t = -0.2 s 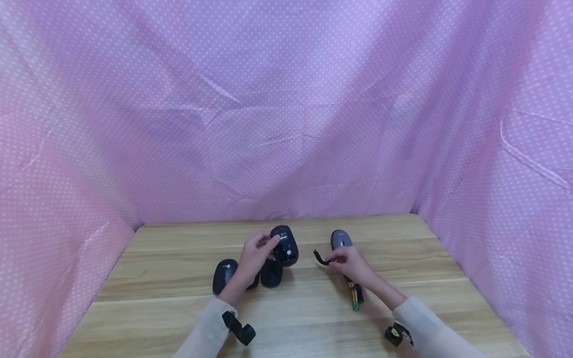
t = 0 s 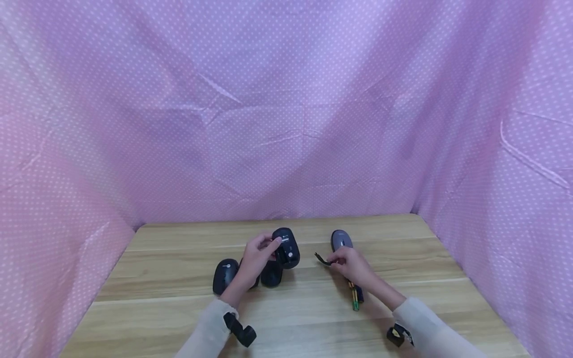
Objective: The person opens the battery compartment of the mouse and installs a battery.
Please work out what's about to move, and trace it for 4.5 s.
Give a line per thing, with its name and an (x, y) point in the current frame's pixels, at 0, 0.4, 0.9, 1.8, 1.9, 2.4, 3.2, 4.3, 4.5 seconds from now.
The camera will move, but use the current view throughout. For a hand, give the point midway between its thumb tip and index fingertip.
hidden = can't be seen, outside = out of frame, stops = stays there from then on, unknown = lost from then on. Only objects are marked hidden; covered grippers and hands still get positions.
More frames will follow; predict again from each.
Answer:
black wireless mouse: (286, 248) (286, 249) (288, 251) (289, 253) (289, 253) (290, 254) (294, 254) stops
green and gold battery: hidden hidden (368, 275) (368, 275) (368, 275) (368, 275) (367, 275) (334, 265) (323, 267)
left hand: (277, 239) (278, 241) (279, 243) (281, 244) (282, 245) (282, 246) (286, 246) stops
right hand: (329, 267) (328, 272) (325, 276) (330, 271) (334, 269) (355, 270) (364, 281) (332, 268) (321, 272)

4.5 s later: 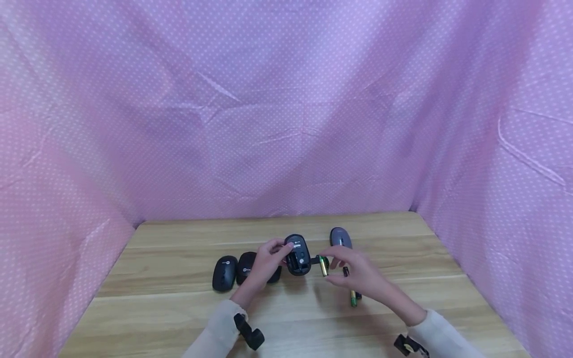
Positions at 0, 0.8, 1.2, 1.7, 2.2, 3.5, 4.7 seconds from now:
black wireless mouse: (297, 255) (301, 256) (304, 256) (306, 257) stops
green and gold battery: (323, 266) (303, 271) (303, 267) (306, 267) stops
left hand: (289, 246) (295, 248) (297, 248) (300, 250) stops
right hand: (321, 270) (301, 275) (303, 276) (307, 275) (309, 263) (307, 264) (307, 259)

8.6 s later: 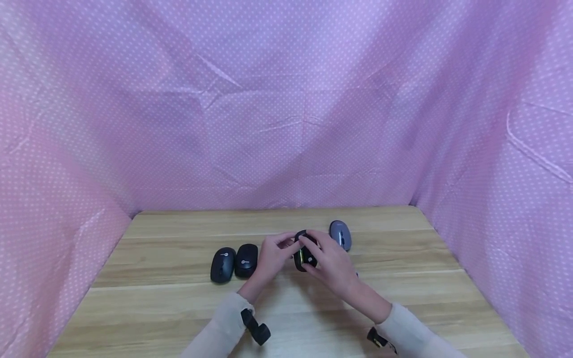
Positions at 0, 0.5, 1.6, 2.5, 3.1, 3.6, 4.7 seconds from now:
green and gold battery: (300, 256) (301, 258) (302, 255) (303, 255) (304, 256) (305, 255) (333, 349)
right hand: (299, 254) (299, 257) (300, 266) (303, 259) (302, 256) (303, 251) (300, 266)

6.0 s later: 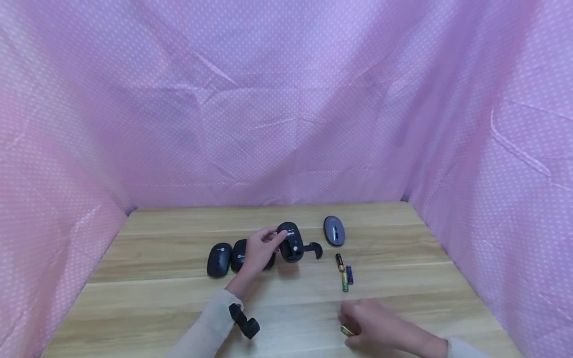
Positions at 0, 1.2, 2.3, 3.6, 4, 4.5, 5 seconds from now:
black wireless mouse: (290, 242) (293, 237) (299, 236) (302, 243) stops
green and gold battery: (347, 332) (295, 246) (296, 242) (298, 251) stops
left hand: (281, 231) (285, 227) (291, 227) (295, 233) stops
right hand: (343, 341) (292, 251) (297, 235) (300, 247) stops

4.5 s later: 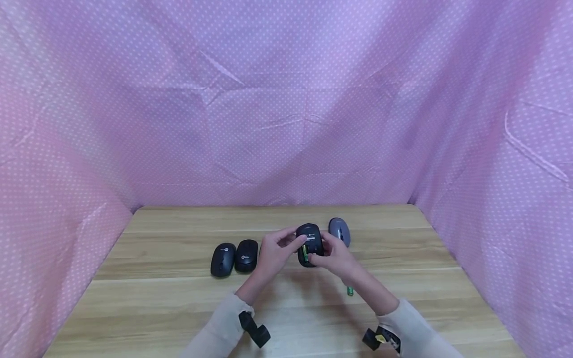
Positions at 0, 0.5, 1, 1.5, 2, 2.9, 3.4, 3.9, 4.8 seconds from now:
black wireless mouse: (310, 245) (310, 246) (309, 249) (308, 247) (308, 247) (296, 249) stops
green and gold battery: (305, 253) (305, 254) (305, 256) (304, 254) (303, 254) (293, 256) stops
left hand: (302, 234) (302, 235) (301, 236) (300, 235) (300, 235) (288, 238) stops
right hand: (307, 248) (305, 251) (304, 250) (304, 249) (303, 249) (319, 240) (321, 258) (322, 259) (322, 250)

